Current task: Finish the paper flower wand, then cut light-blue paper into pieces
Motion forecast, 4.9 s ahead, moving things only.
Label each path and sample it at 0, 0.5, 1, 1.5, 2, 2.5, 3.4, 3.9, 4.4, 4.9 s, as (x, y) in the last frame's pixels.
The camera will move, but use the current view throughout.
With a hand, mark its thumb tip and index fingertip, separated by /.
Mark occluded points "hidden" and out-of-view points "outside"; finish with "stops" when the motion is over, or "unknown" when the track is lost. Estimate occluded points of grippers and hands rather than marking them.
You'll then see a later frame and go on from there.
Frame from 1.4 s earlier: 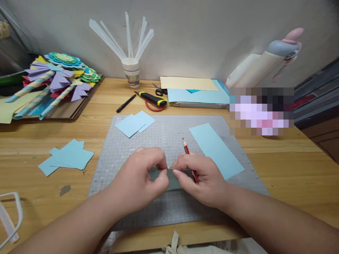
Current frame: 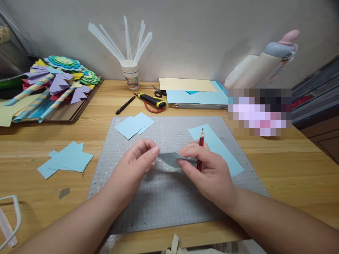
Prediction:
small light-blue paper piece: (172, 160) (168, 181) (171, 182) (178, 171) (167, 172) (169, 167) (169, 170) (163, 161) (166, 174) (175, 169)
red and black pencil: (201, 150) (191, 161) (197, 157) (196, 148) (196, 153) (199, 153) (197, 155) (205, 147) (194, 155) (210, 149)
left hand: (161, 149)/(160, 154) (163, 169)/(163, 174) (160, 169)/(161, 176) (162, 160)/(166, 150) (161, 154)/(164, 149) (168, 164)/(169, 158) (168, 163)/(171, 164) (160, 155)/(158, 160) (165, 164)/(168, 161) (157, 155)/(157, 161)
right hand: (179, 160)/(178, 162) (172, 170)/(173, 170) (179, 168)/(181, 175) (186, 147)/(192, 155) (177, 156)/(178, 148) (180, 154)/(183, 149) (179, 165)/(177, 167) (188, 155)/(185, 159) (179, 169)/(180, 173) (190, 164)/(195, 172)

